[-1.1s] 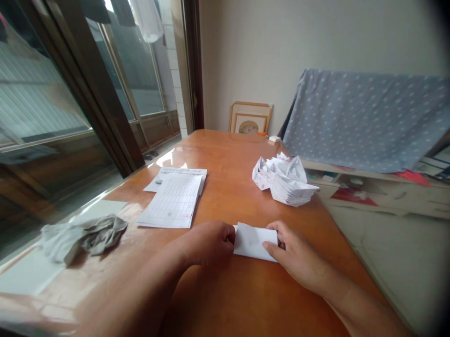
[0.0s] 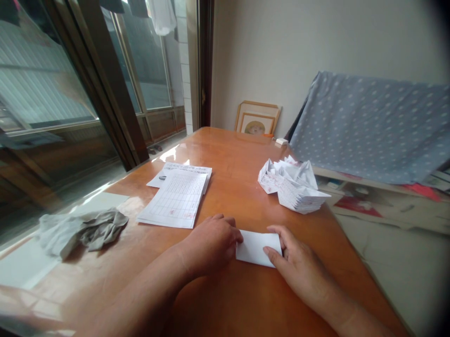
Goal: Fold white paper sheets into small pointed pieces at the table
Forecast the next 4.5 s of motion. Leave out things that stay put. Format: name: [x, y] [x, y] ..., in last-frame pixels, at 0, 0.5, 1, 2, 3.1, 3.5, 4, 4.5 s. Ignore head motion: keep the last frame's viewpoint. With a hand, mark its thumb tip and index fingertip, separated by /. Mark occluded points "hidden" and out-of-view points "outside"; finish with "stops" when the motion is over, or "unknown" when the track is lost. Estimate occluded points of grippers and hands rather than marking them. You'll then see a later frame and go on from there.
left hand: [235, 246]/[240, 254] [226, 233]/[238, 235] [228, 233]/[242, 234] [230, 229]/[238, 231] [242, 242]/[240, 250] [246, 248]/[240, 252] stops
right hand: [271, 248]/[269, 231] [268, 248]/[262, 240] [267, 247]/[261, 240] [266, 246]/[260, 239] [266, 245]/[260, 238] [271, 245]/[264, 234] [269, 272]/[260, 248] [268, 295]/[257, 257]

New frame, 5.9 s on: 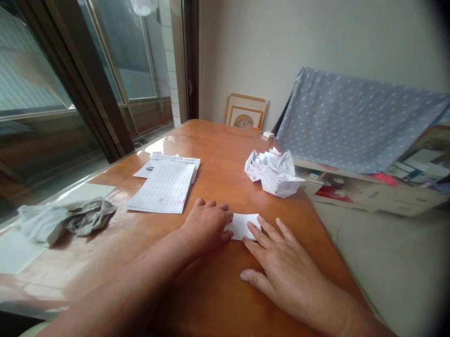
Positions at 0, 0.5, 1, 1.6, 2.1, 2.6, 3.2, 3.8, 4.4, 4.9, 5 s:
folded white paper sheet: [242, 227] [243, 227] [239, 227] [236, 227] [235, 227] [234, 227] [234, 227] stops
left hand: [231, 233]/[227, 226] [231, 232]/[228, 225] [222, 224]/[227, 227] [224, 228]/[227, 225] [223, 230]/[227, 224] [223, 231]/[227, 225] [223, 231]/[227, 225] [223, 231]/[228, 225] stops
right hand: [245, 275]/[243, 241] [258, 273]/[257, 239] [253, 246]/[250, 252] [245, 247]/[235, 245] [242, 246]/[230, 243] [241, 246]/[228, 242] [241, 248]/[228, 244] [240, 248]/[226, 242] [233, 254]/[222, 241] stops

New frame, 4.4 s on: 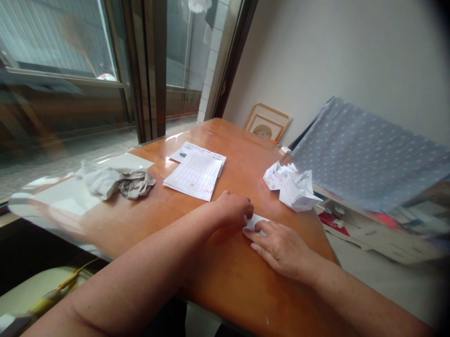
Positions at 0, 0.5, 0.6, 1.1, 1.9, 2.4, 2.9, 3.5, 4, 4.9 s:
folded white paper sheet: [255, 224] [254, 224] [254, 223] [254, 223] [257, 224] [258, 225] [260, 227] [261, 227] [260, 225] [265, 222]
right hand: [255, 247]/[244, 234] [256, 246]/[245, 235] [256, 246]/[244, 236] [257, 244]/[246, 236] [264, 246]/[255, 242] [271, 248]/[260, 243] [285, 254]/[272, 247] [295, 256]/[283, 251] [265, 236]/[263, 210] [270, 236]/[263, 224]

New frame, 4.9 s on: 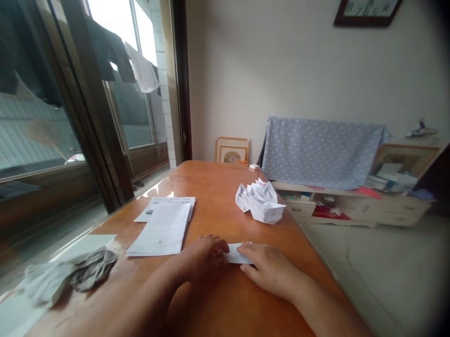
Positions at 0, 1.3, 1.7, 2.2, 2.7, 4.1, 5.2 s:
folded white paper sheet: [238, 254] [246, 272] [246, 278] [246, 280] [257, 257] [228, 261] [236, 264]
left hand: [225, 261]/[228, 256] [238, 244]/[235, 256] [242, 247]/[236, 259] [240, 247]/[235, 261] [230, 234]/[228, 246] [223, 231]/[219, 240] [220, 231]/[238, 232]
right hand: [245, 268]/[238, 256] [248, 241]/[247, 252] [244, 244]/[246, 254] [245, 242]/[248, 253] [264, 224]/[264, 235] [247, 243]/[248, 252] [246, 248]/[236, 247]

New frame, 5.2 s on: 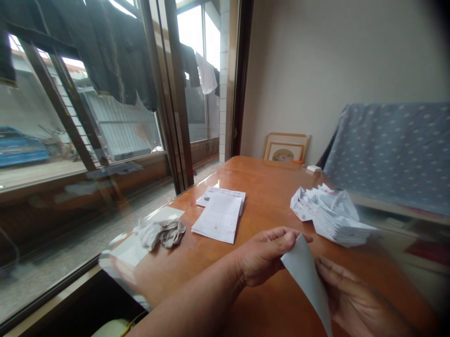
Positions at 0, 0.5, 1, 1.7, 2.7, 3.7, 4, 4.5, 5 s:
folded white paper sheet: [307, 279] [307, 278] [297, 284] [298, 288] [296, 281] [290, 288] stops
left hand: [294, 237]/[311, 242] [305, 252]/[313, 245] [295, 259]/[299, 256] [289, 263]/[288, 267] [277, 268]/[284, 264] [288, 275]/[286, 258] [287, 274]/[288, 257] stops
right hand: [318, 264]/[302, 257] [318, 266]/[299, 261] [313, 263]/[300, 252] [307, 275]/[294, 261] [303, 266]/[298, 259] [306, 280]/[305, 291] [307, 282]/[308, 294] [303, 282]/[309, 297] [303, 281]/[308, 297]

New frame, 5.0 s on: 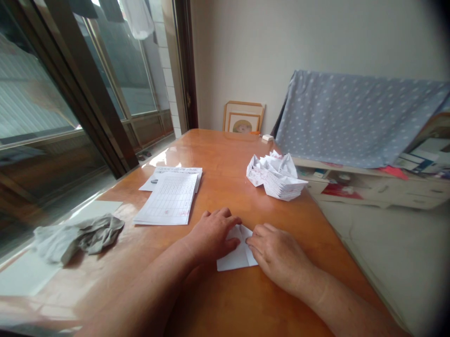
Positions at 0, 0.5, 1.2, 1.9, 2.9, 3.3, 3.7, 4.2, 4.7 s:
folded white paper sheet: [240, 251] [241, 251] [243, 251] [244, 250] [242, 252] [243, 252] [247, 252] [247, 252] [251, 249]
left hand: [236, 242]/[241, 225] [237, 242]/[243, 227] [243, 240]/[241, 227] [242, 240]/[241, 220] [243, 241]/[240, 223] [245, 241]/[240, 222] [244, 241]/[247, 213] [244, 242]/[247, 205] [245, 243]/[248, 220]
right hand: [252, 242]/[256, 254] [252, 244]/[256, 255] [261, 254]/[253, 255] [259, 242]/[248, 238] [254, 242]/[244, 233] [252, 238]/[244, 235] [252, 237]/[242, 233] [255, 239]/[244, 238] [255, 239]/[247, 235]

